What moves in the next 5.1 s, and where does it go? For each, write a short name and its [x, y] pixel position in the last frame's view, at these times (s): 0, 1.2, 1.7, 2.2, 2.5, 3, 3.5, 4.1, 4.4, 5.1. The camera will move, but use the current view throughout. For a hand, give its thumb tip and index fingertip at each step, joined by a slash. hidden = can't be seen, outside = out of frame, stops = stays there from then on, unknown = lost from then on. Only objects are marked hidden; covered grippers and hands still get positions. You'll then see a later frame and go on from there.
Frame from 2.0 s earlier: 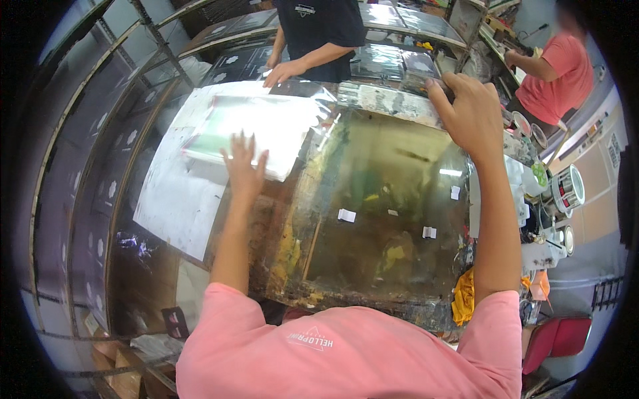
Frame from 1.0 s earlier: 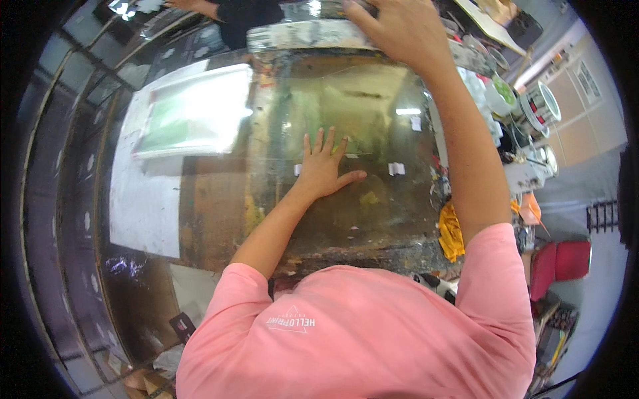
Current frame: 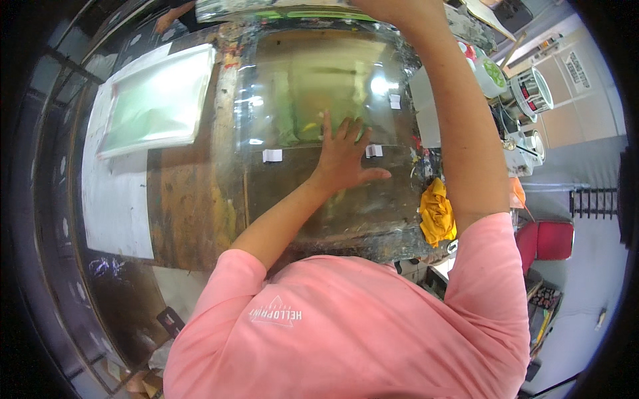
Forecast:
ink-stained screen printing frame: [315, 6] [328, 94] [326, 90] [330, 84] [332, 52] [361, 9] [325, 4] outside [326, 6] [327, 4]
wooden squeegee: hidden [325, 67] [323, 47] [334, 130] [338, 43] outside outside outside outside hidden
clear plastic sheet: [318, 103] hidden hidden hidden [322, 114] [323, 101] [245, 84] [195, 50] [195, 50] hidden
clear plastic sheet: hidden hidden hidden hidden hidden hidden hidden [150, 107] [155, 101] [313, 98]
left hand: [386, 174]/[366, 125] [293, 177]/[253, 137] [294, 174]/[250, 134] [290, 155]/[246, 124] [281, 116]/[221, 86] [297, 133]/[259, 109] [175, 100]/[159, 83] [185, 124]/[176, 111] [164, 104]/[168, 104] [382, 171]/[362, 119]
right hand: outside [308, 75]/[320, 66] [311, 53]/[321, 46] [325, 131]/[339, 119] [321, 45]/[346, 34] outside outside outside outside outside

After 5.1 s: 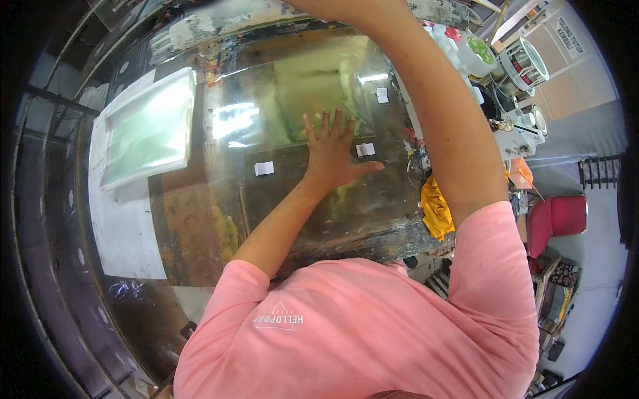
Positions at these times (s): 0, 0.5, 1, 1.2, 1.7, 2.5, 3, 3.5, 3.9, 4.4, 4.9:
ink-stained screen printing frame: [285, 10] [286, 19] [280, 17] [282, 18] [285, 22] [296, 87] [296, 87] [296, 87] [299, 61] [283, 12] [284, 11]
wooden squeegee: hidden hidden hidden hidden hidden [321, 124] [301, 40] [322, 119] [315, 68] outside outside
clear plastic sheet: [298, 105] [304, 110] [300, 109] [300, 111] [290, 120] hidden hidden hidden [298, 133] [306, 108] [241, 93]
left hand: [378, 169]/[351, 117] [387, 177]/[364, 124] [385, 175]/[363, 125] [384, 175]/[360, 131] [342, 134]/[311, 108] [291, 184]/[247, 153] [290, 180]/[243, 148] [289, 172]/[243, 146] [265, 129]/[214, 110] [292, 150]/[251, 131] [190, 120]/[172, 104]
right hand: outside outside outside outside outside [310, 139]/[316, 124] [294, 51]/[302, 43] [313, 128]/[326, 115] [304, 79]/[322, 65] outside outside

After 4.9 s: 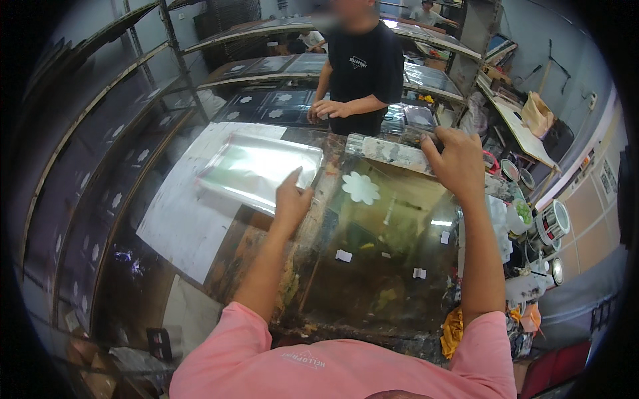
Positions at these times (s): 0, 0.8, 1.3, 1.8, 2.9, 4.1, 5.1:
ink-stained screen printing frame: [414, 155] [414, 152] [417, 151] [419, 149] [402, 204] [398, 217] [410, 195]
wooden squeegee: [434, 141] [433, 140] [434, 137] hidden [411, 210] [403, 167] [419, 196]
clear plastic sheet: [357, 194] [303, 117] [303, 117] hidden hidden hidden hidden
clear plastic sheet: hidden [259, 172] [303, 192] [386, 217] [391, 244] stops
left hand: [309, 189]/[300, 168] [279, 199]/[274, 190] [354, 221]/[346, 219] [411, 285]/[406, 240] [363, 225]/[344, 198] [353, 273]/[331, 232] [362, 218]/[330, 186]
right hand: [425, 140]/[439, 143] [426, 138]/[441, 144] [423, 136]/[438, 139] [424, 127]/[440, 138] [402, 209]/[415, 192] [393, 169]/[402, 164] [407, 196]/[421, 190]

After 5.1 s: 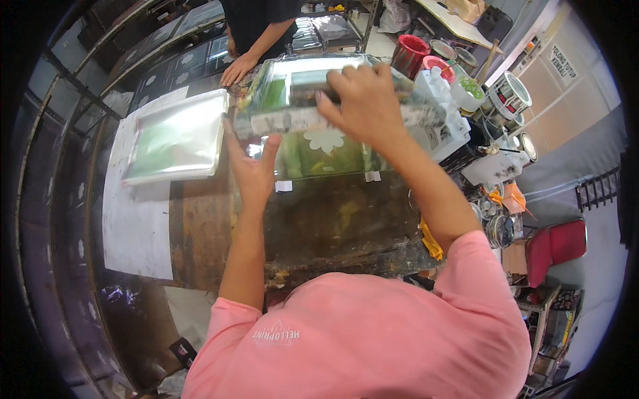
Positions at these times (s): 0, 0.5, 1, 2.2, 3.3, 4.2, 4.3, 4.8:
ink-stained screen printing frame: [329, 98] [329, 49] [323, 56] [330, 57] [320, 51] [321, 99] [326, 118] [326, 123]
wooden squeegee: [334, 94] [326, 22] [324, 22] [327, 33] hidden [329, 100] [335, 144] [331, 152]
clear plastic sheet: [324, 150] [326, 136] [287, 123] [199, 50] hidden hidden hidden hidden
clear plastic sheet: hidden hidden [174, 136] [179, 135] [318, 138] [321, 154] stops
left hand: [281, 140]/[238, 122] [310, 194]/[271, 167] [232, 136]/[213, 124] [215, 132]/[217, 140] [377, 212]/[363, 162] [289, 143]/[261, 123] [299, 176]/[267, 153] [302, 205]/[271, 175]
right hand: [320, 98]/[336, 86] [308, 20]/[335, 25] [309, 30]/[331, 25] [313, 37]/[335, 34] [307, 18]/[334, 23] [316, 89]/[330, 57] [327, 151]/[337, 135] [326, 163]/[332, 152]

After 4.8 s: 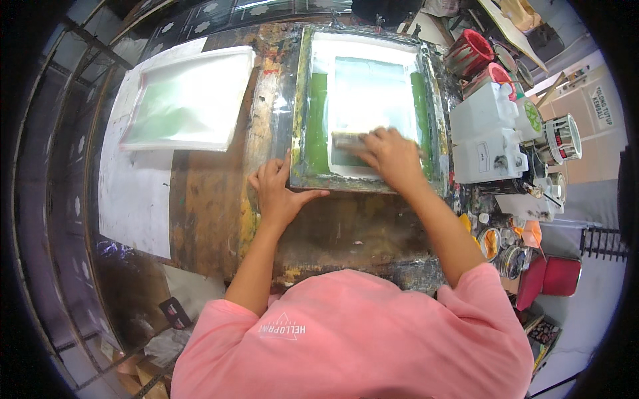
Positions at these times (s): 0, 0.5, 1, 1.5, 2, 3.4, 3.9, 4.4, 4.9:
ink-stained screen printing frame: [367, 108] [367, 108] [367, 108] [383, 80] [391, 40] [379, 29] [393, 20] [389, 28] [383, 29]
wooden squeegee: [367, 142] [366, 55] [374, 158] [403, 86] [410, 8] [414, 1] outside hidden hidden
clear plastic sheet: [362, 150] [362, 150] [362, 150] [362, 150] [368, 127] [229, 61] [229, 61] hidden hidden
clear plastic sheet: hidden hidden hidden hidden [183, 101] [183, 101] [299, 96] [354, 118] [354, 123]
left hand: [324, 195]/[293, 156] [327, 195]/[287, 148] [327, 187]/[286, 146] [321, 126]/[272, 95] [338, 171]/[299, 135] [207, 120]/[202, 112] [346, 143]/[326, 123] [415, 205]/[400, 148] [417, 208]/[404, 153]
right hand: [359, 153]/[369, 142] [357, 62]/[366, 58] [362, 161]/[377, 149] [386, 86]/[407, 76] [401, 4]/[424, 16] [402, 2]/outside outside/[424, 2] outside/[424, 2] outside/[425, 3]

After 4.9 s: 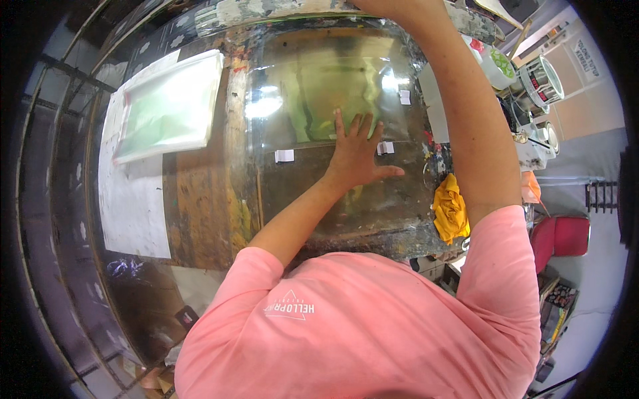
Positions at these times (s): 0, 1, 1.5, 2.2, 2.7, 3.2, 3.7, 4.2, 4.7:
ink-stained screen printing frame: [324, 7] [337, 88] [337, 89] [334, 81] [341, 50] [339, 18] [335, 15] [324, 5] [331, 17]
wooden squeegee: hidden [342, 144] [328, 50] [345, 131] [338, 44] outside outside outside outside
clear plastic sheet: [324, 103] hidden hidden hidden [328, 118] [332, 101] [256, 86] [196, 67] [196, 67]
left hand: [400, 175]/[379, 123] [307, 171]/[267, 138] [307, 174]/[265, 135] [306, 165]/[263, 132] [294, 120]/[239, 93] [313, 146]/[274, 120] [192, 110]/[179, 97] [195, 141]/[178, 128] [190, 126]/[183, 120]
right hand: outside [335, 154]/[345, 142] [320, 57]/[332, 50] [337, 135]/[349, 120] [321, 49]/[349, 41] outside outside outside outside

